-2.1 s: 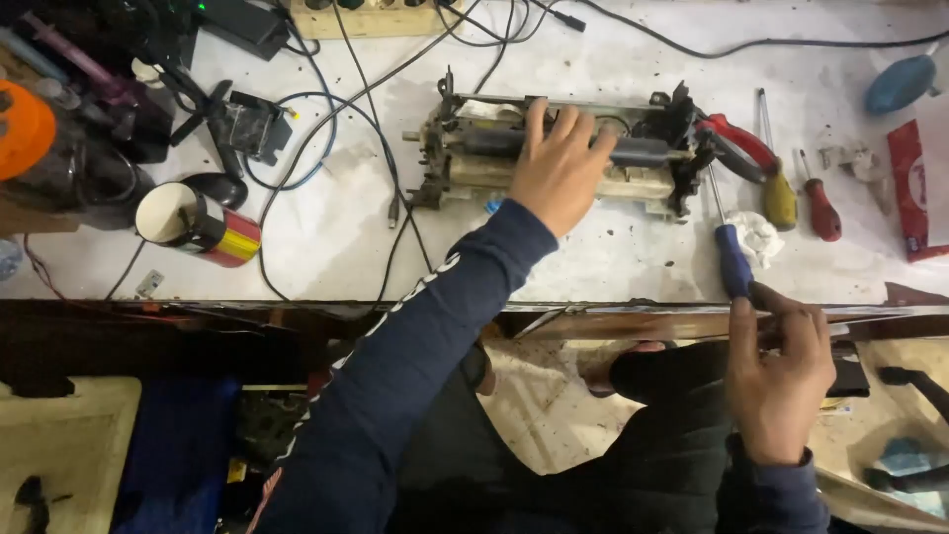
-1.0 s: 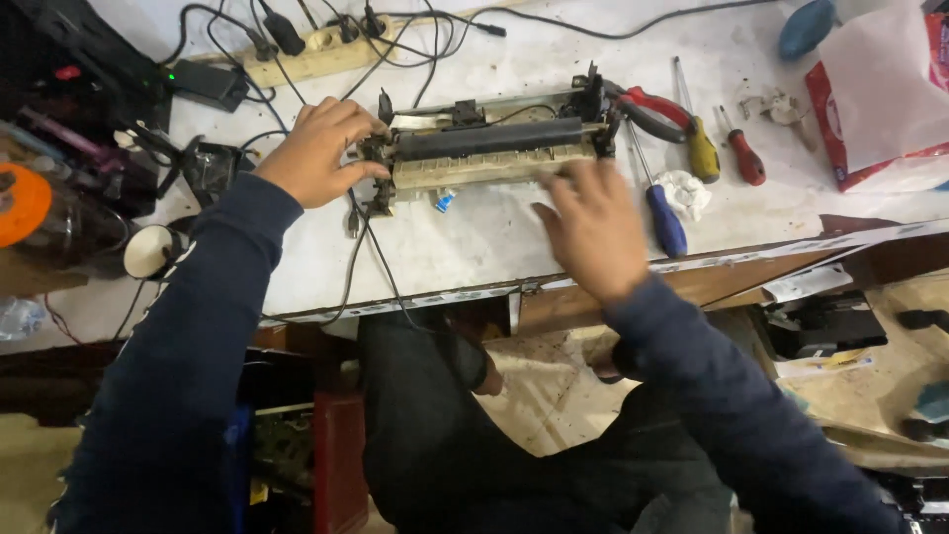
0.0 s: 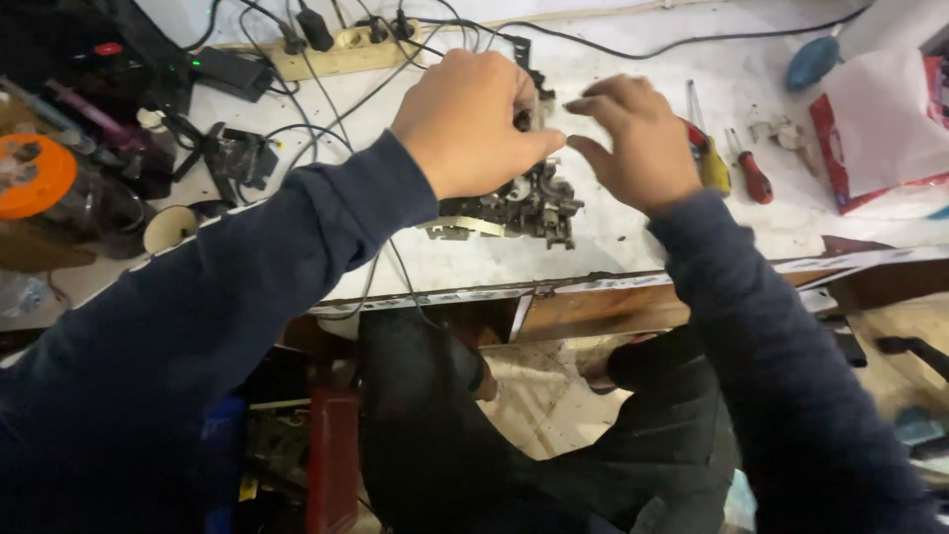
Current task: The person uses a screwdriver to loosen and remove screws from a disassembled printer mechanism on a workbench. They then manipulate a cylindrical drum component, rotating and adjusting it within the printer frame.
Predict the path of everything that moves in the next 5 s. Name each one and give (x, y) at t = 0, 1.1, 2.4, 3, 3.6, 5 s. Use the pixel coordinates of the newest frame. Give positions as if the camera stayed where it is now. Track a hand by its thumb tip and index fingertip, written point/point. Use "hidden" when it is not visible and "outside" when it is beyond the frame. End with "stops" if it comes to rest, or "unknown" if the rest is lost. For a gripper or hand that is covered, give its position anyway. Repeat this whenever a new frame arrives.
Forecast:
printer mechanism with black roller: (501, 185) (563, 165) (585, 169) (592, 163) (595, 170) (570, 160)
blue-handled screwdriver: (667, 204) (667, 204) (670, 206) (723, 308) (700, 288) (645, 340)
left hand: (561, 132)/(493, 140) (636, 78)/(568, 104) (662, 89)/(584, 97) (668, 86)/(592, 91) (678, 102)/(590, 106) (684, 211)/(631, 192)
right hand: (571, 137)/(573, 107) (692, 325)/(690, 314) (669, 213)/(686, 203) (731, 325)/(724, 302) (708, 302)/(706, 266) (662, 339)/(638, 340)

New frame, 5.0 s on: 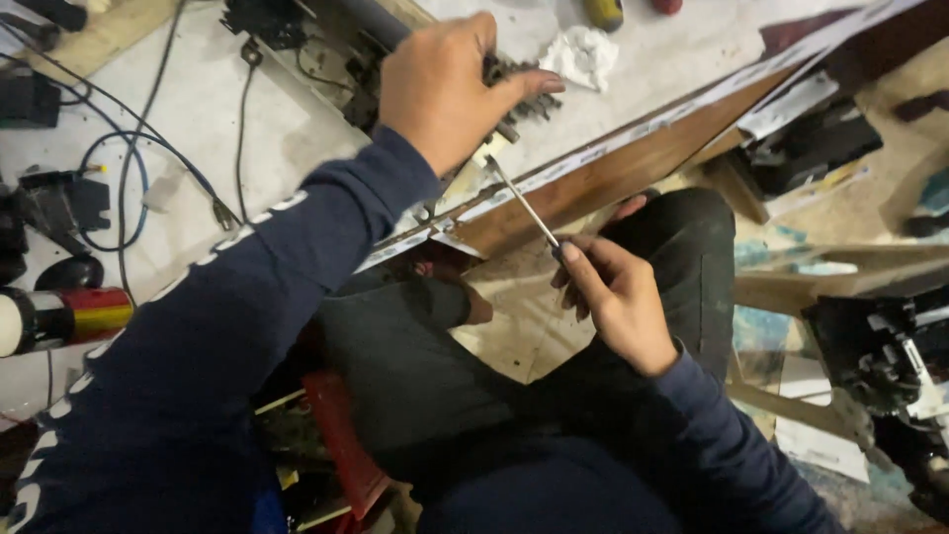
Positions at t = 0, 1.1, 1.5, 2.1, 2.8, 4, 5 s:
printer mechanism with black roller: (378, 67) (418, 82) (417, 89) (422, 86) (420, 88) (407, 83) (397, 75)
blue-handled screwdriver: (560, 249) (576, 202) (582, 200) (587, 202) (574, 222) (526, 235) (580, 184)
left hand: (552, 76)/(472, 79) (448, 155)/(439, 169) (446, 160)/(441, 167) (446, 161)/(439, 175) (468, 149)/(461, 152) (466, 138)/(461, 152) (463, 145)/(454, 161)
right hand: (567, 250)/(550, 254) (572, 211)/(569, 245) (573, 213)/(563, 204) (582, 208)/(575, 238) (574, 238)/(569, 266) (524, 246)/(513, 243) (570, 207)/(559, 181)

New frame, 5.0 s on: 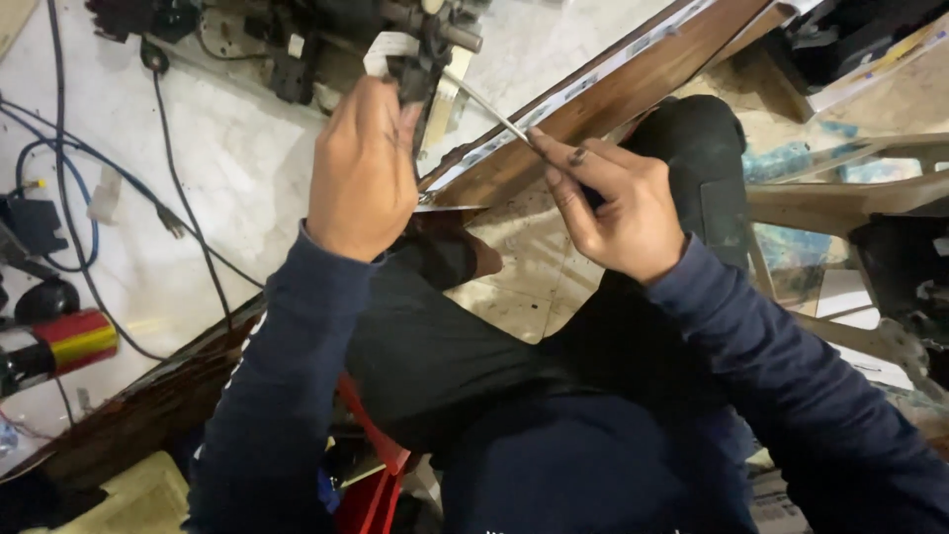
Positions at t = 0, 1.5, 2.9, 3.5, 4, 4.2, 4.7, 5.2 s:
printer mechanism with black roller: (297, 30) (308, 24) (304, 7) (303, 5) outside outside outside outside
blue-handled screwdriver: (546, 156) (543, 140) (510, 192) (499, 189) (499, 167) (505, 187) (516, 167) (514, 153)
left hand: (406, 107)/(396, 131) (411, 87)/(397, 112) (410, 74)/(401, 96) (410, 75)/(402, 94) (409, 72)/(402, 92) stops
right hand: (550, 168)/(533, 136) (554, 155)/(539, 126) (514, 195)/(501, 174) (494, 203)/(492, 163) (502, 195)/(496, 169) (503, 200)/(507, 203) (512, 174)/(503, 141) (517, 184)/(501, 127)

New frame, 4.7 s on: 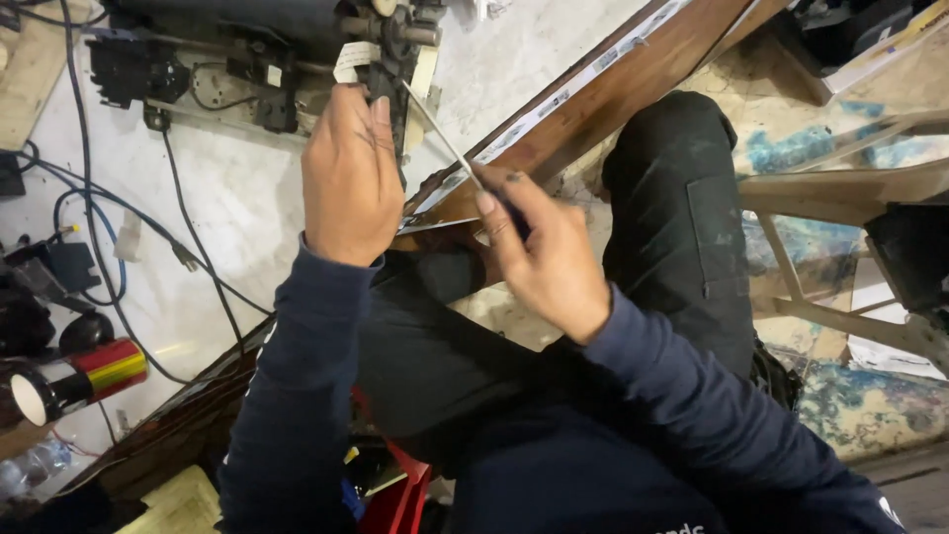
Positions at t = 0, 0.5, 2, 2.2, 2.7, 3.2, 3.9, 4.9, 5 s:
printer mechanism with black roller: (270, 52) (265, 54) (271, 52) (271, 50) (268, 50) (267, 55) (251, 56) stops
blue-handled screwdriver: (486, 193) (485, 179) (455, 219) (454, 217) (460, 210) (460, 208) (472, 199) (517, 149) (537, 160)
left hand: (377, 107)/(373, 133) (374, 109)/(371, 133) (377, 108)/(376, 135) (378, 107)/(376, 133) (378, 103)/(376, 131) (377, 105)/(375, 132) (369, 100)/(369, 130) (374, 103)/(366, 106) (383, 126)/(363, 107)
right hand: (482, 201)/(473, 168) (492, 207)/(469, 156) (453, 235)/(447, 206) (448, 233)/(447, 202) (454, 228)/(459, 210) (454, 225)/(456, 195) (472, 204)/(474, 203) (512, 164)/(508, 125) (530, 186)/(536, 130)

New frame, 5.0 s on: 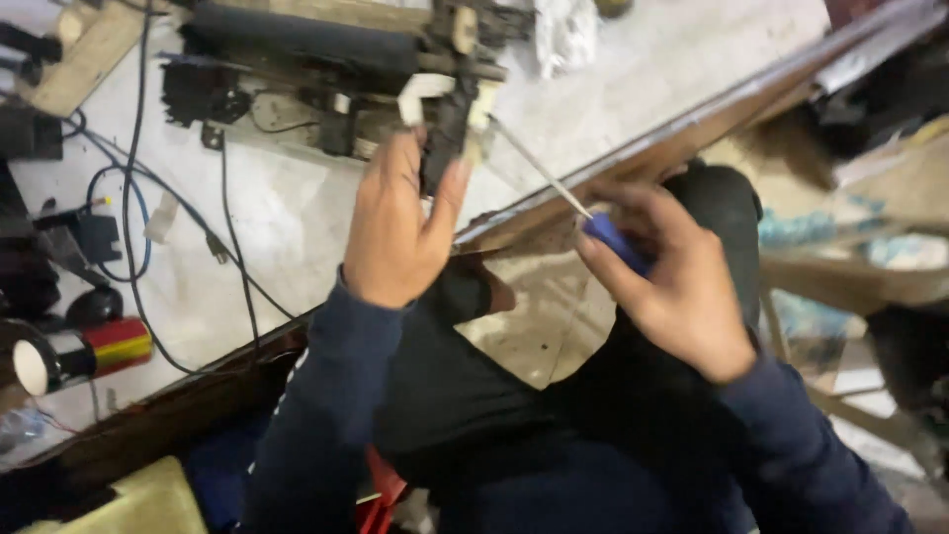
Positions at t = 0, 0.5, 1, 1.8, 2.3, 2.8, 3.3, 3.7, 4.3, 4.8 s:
printer mechanism with black roller: (329, 74) (334, 87) (334, 87) (334, 87) (342, 87) (347, 87) (354, 94) (354, 94) (354, 94) (345, 84)
blue-handled screwdriver: (592, 221) (637, 230) (501, 143) outside outside outside (523, 188) (597, 309) stops
left hand: (458, 168)/(438, 146) (342, 232)/(333, 204) (326, 233)/(310, 197) (372, 223)/(344, 171) (373, 212)/(362, 158) (379, 217)/(367, 161) (387, 237)/(323, 170) (295, 207)/(290, 188) (311, 227)/(305, 258) (408, 125)/(385, 52)
right hand: (583, 244)/(594, 193) (658, 244)/(658, 220) (538, 170)/(556, 137) outside outside outside unknown

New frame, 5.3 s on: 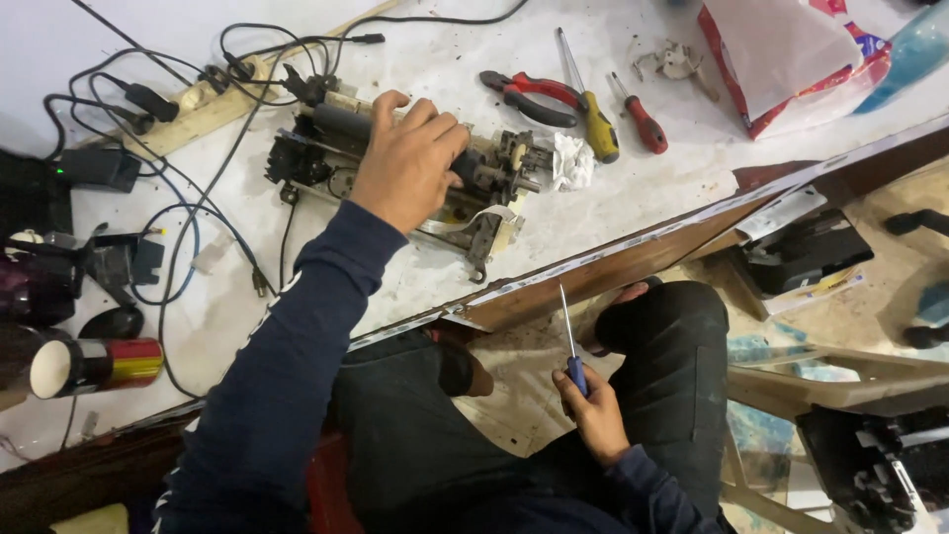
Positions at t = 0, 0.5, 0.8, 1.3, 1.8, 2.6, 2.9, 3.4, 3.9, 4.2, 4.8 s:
printer mechanism with black roller: (400, 166) (404, 165) (413, 164) (421, 170) (421, 170) (425, 210) (426, 219) (416, 225) (421, 227) (412, 229) (406, 222)
blue-handled screwdriver: (574, 360) (572, 363) (573, 364) (577, 365) (686, 224) (672, 125) stops
left hand: (460, 174)/(457, 151) (452, 172)/(456, 155) (467, 157)/(490, 147) (449, 105)/(468, 83) (278, 141)/(235, 111) (292, 270)/(292, 294) (314, 294)/(306, 322) (310, 254)/(306, 261) (331, 249)/(322, 253) (330, 244)/(316, 251) (257, 267)/(275, 264)
right hand: (556, 374)/(571, 394) (555, 377)/(569, 395) (554, 378)/(570, 398) (558, 382)/(572, 402) (672, 254)/(699, 241) (544, 227)/(559, 235) (540, 214)/(562, 206) (640, 200)/(649, 204) (671, 160)/(697, 139) (665, 143)/(688, 123) (680, 53)/(697, 31)

